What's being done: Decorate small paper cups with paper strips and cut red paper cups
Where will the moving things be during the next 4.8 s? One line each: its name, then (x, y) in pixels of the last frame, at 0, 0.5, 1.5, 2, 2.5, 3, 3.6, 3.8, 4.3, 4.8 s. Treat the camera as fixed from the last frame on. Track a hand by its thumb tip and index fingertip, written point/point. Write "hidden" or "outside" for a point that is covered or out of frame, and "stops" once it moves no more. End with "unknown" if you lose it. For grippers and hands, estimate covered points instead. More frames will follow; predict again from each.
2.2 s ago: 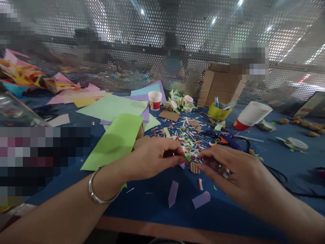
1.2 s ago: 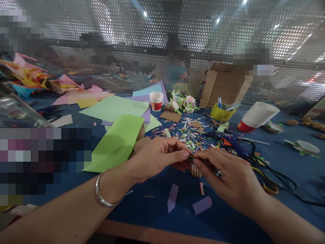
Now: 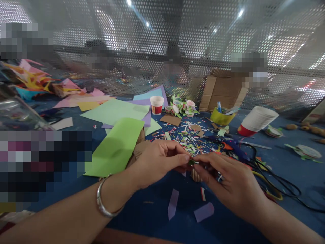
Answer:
small folded green paper piece: (192, 162) (193, 162) (195, 164) (192, 163) (194, 169) (191, 162) (191, 164) (191, 164) (193, 166) (194, 166)
left hand: (198, 159)/(190, 162) (195, 160)/(191, 162) (200, 164)/(191, 158) (193, 164)/(188, 155) (197, 171)/(193, 163) (194, 161)/(189, 157) (193, 159)/(191, 159) (193, 160)/(191, 160) (193, 163)/(192, 160) (198, 168)/(193, 161)
right hand: (198, 167)/(192, 163) (199, 163)/(194, 162) (196, 164)/(193, 163) (197, 164)/(193, 164) (197, 162)/(197, 171) (199, 164)/(196, 160) (197, 168)/(193, 165) (197, 166)/(194, 163) (198, 164)/(195, 165) (200, 162)/(198, 166)

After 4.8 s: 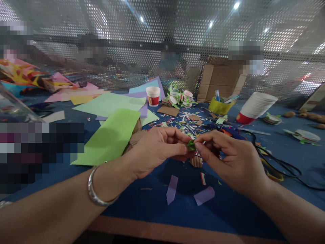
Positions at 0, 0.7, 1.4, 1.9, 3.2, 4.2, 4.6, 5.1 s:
small folded green paper piece: (191, 145) (193, 140) (190, 149) (187, 168) stops
white paper cup base with purple strips: hidden hidden (175, 144) (175, 145) (190, 134) (186, 145) (185, 144) (188, 136)
left hand: (196, 150)/(191, 143) (197, 145)/(191, 141) (185, 147)/(187, 139) (176, 152)/(182, 134) (183, 134)/(179, 120) (192, 136)/(187, 133) (189, 136)/(185, 131) (190, 139)/(182, 121)
right hand: (198, 145)/(196, 149) (197, 144)/(194, 144) (195, 150)/(195, 155) (191, 164)/(194, 171) (198, 134)/(202, 149) (195, 148)/(194, 151) (196, 148)/(193, 152) (199, 137)/(197, 138)

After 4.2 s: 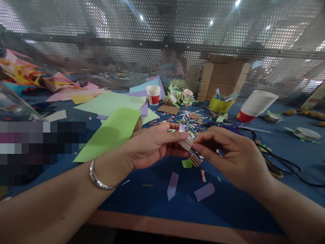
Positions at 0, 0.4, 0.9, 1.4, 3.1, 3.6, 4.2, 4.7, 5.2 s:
white paper cup base with purple strips: (186, 142) (185, 141) (187, 134) (188, 138) (168, 124) (171, 131) (172, 130) (171, 131) (172, 133)
blue hot glue gun: (232, 128) (232, 128) hidden hidden hidden (264, 98) (239, 104) (228, 118) (225, 126)
left hand: (192, 133)/(187, 131) (189, 134)/(185, 129) (190, 136)/(182, 119) (196, 147)/(189, 130) (174, 124)/(173, 121) (170, 128)/(171, 125) (177, 129)/(172, 126) (175, 129)/(173, 129) (174, 131)/(174, 131)
right hand: (195, 146)/(194, 148) (196, 145)/(193, 149) (199, 134)/(197, 136) (195, 138)/(196, 133) unknown

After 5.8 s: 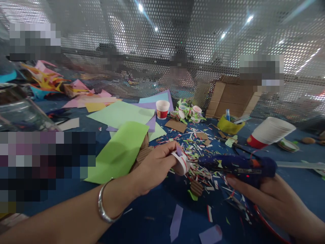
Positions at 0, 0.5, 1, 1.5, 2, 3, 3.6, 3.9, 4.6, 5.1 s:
white paper cup base with purple strips: (180, 163) (180, 163) (178, 155) (178, 155) (178, 156) (177, 156) (177, 152) stops
blue hot glue gun: (241, 167) (243, 168) (245, 169) (247, 171) (246, 171) (243, 172) (259, 158) (257, 160) (258, 179) (258, 179)
left hand: (183, 157)/(182, 160) (183, 156)/(181, 159) (179, 150)/(178, 150) (181, 150)/(180, 148) (180, 151)/(182, 148) (179, 152)/(181, 150) (176, 141)/(176, 150) (176, 140)/(180, 150) (174, 139)/(181, 144) (175, 138)/(182, 144)

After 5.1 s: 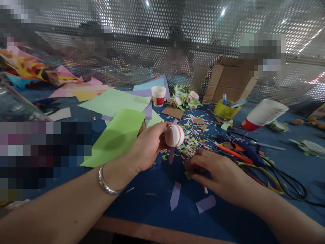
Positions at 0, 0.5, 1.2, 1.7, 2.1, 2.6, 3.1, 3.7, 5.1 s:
small folded green paper piece: (188, 176) (188, 173) (187, 172) (191, 168) (198, 156) (199, 158) (198, 162) (198, 161) (198, 157)
white paper cup base with purple strips: (174, 136) (174, 134) (176, 135) (177, 137) (184, 151) (187, 158) (187, 161) (186, 158) (183, 150)
small round cardboard piece: (189, 165) (188, 164) (184, 162) stops
left hand: (171, 123)/(178, 128) (171, 125)/(179, 127) (173, 126)/(179, 130) (176, 128)/(177, 134) (182, 140)/(187, 142) (182, 148)/(191, 152) (184, 149)/(192, 156) (183, 146)/(190, 152) (184, 154)/(183, 145)
right hand: (193, 173)/(188, 173) (193, 172)/(195, 170) (193, 168)/(191, 178) (197, 168)/(188, 168) (199, 155)/(199, 156) (197, 157)/(201, 155) (195, 161)/(198, 158) (198, 156)/(198, 152) (197, 158)/(199, 158)

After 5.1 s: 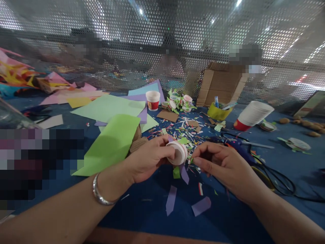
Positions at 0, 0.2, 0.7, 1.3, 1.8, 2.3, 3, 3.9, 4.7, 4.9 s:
small folded green paper piece: (190, 160) (191, 160) hidden hidden (195, 161) (196, 158) (197, 155) hidden hidden hidden
white paper cup base with purple strips: (177, 153) (178, 156) (180, 159) (180, 159) (180, 161) (181, 160) (183, 158) (191, 149) (172, 139) (170, 138)
left hand: (178, 157)/(177, 149) (179, 161)/(180, 151) (180, 163)/(179, 153) (181, 164)/(180, 154) (182, 167)/(182, 154) (184, 165)/(183, 154) (184, 162)/(181, 147) (191, 156)/(185, 141) (178, 136)/(173, 135) (173, 132)/(169, 135)
right hand: (190, 160)/(193, 161) (188, 163)/(194, 163) (188, 164)/(193, 165) (188, 162)/(191, 165) (190, 164)/(191, 166) (190, 165)/(193, 167) (195, 157)/(195, 165) (201, 147)/(198, 151) (209, 144)/(208, 145) (226, 141)/(225, 143)

